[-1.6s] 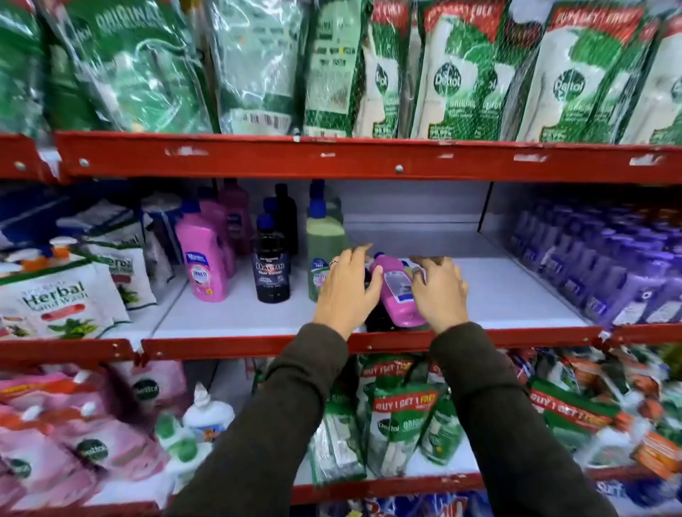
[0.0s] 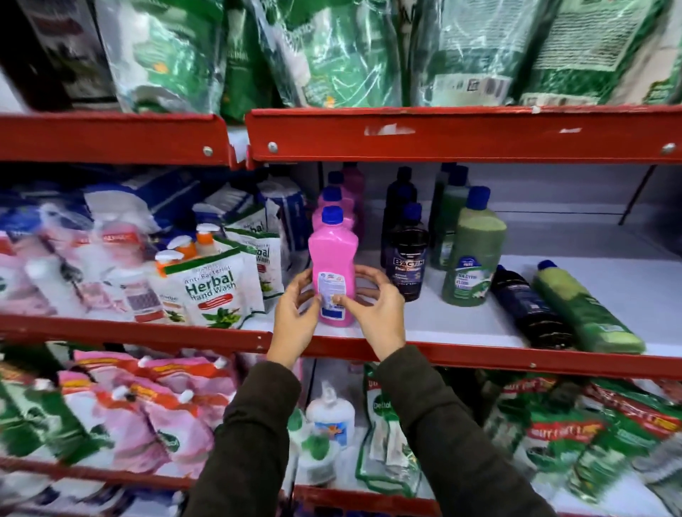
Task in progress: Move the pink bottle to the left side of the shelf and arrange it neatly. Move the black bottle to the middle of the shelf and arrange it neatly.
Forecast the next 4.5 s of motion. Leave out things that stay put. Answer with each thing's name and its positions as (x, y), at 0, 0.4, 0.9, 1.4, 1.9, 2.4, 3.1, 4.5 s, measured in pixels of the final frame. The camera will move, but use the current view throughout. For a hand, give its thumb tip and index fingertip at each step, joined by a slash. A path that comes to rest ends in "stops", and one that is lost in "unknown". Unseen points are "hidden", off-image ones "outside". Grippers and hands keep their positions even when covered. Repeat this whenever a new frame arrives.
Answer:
black bottle with blue cap: (530, 309) (530, 309) (530, 309) (530, 309) (526, 301) (550, 287) (409, 281) (405, 277)
left hand: (320, 296)/(316, 272) (308, 294)/(308, 273) (327, 303)/(309, 277) (376, 292)/(367, 276) (531, 304)/(509, 313) (536, 315)/(517, 283) (386, 302)/(384, 278) (462, 302)/(464, 274)
right hand: (335, 301)/(353, 272) (345, 296)/(353, 272) (338, 308)/(343, 281) (454, 294)/(456, 269) (551, 315)/(548, 311) (556, 303)/(557, 285) (415, 300)/(425, 280) (539, 292)/(544, 270)

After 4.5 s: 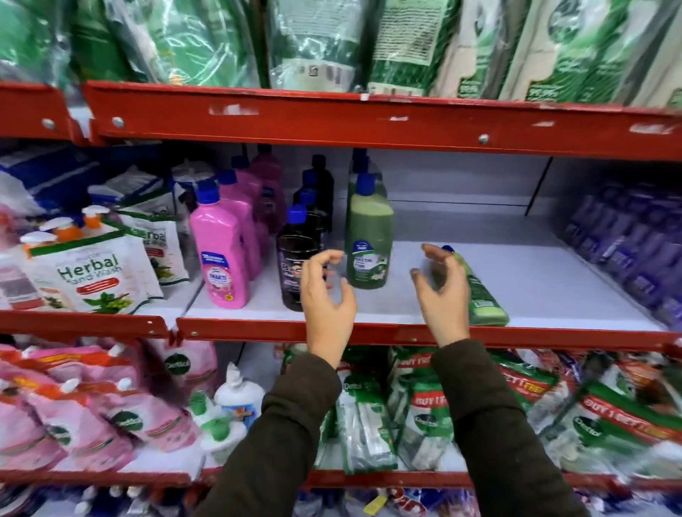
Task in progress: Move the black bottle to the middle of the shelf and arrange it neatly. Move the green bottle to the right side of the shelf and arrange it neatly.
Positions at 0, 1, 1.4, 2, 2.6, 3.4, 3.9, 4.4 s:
green bottle with blue cap: (476, 290) (414, 257) (382, 257) (373, 255) (373, 255) (380, 266) stops
left hand: (343, 281)/(341, 255) (386, 291)/(384, 257) (352, 284)/(356, 274) (349, 287)/(348, 261) (334, 258)/(354, 245) (264, 265)/(258, 245) (259, 268)/(281, 255) (188, 272)/(195, 247)
right hand: (416, 272)/(422, 252) (413, 296)/(428, 264) (391, 294)/(401, 269) (384, 296)/(383, 273) (418, 272)/(401, 256) (329, 288)/(331, 260) (334, 269)/(328, 254) (266, 301)/(269, 274)

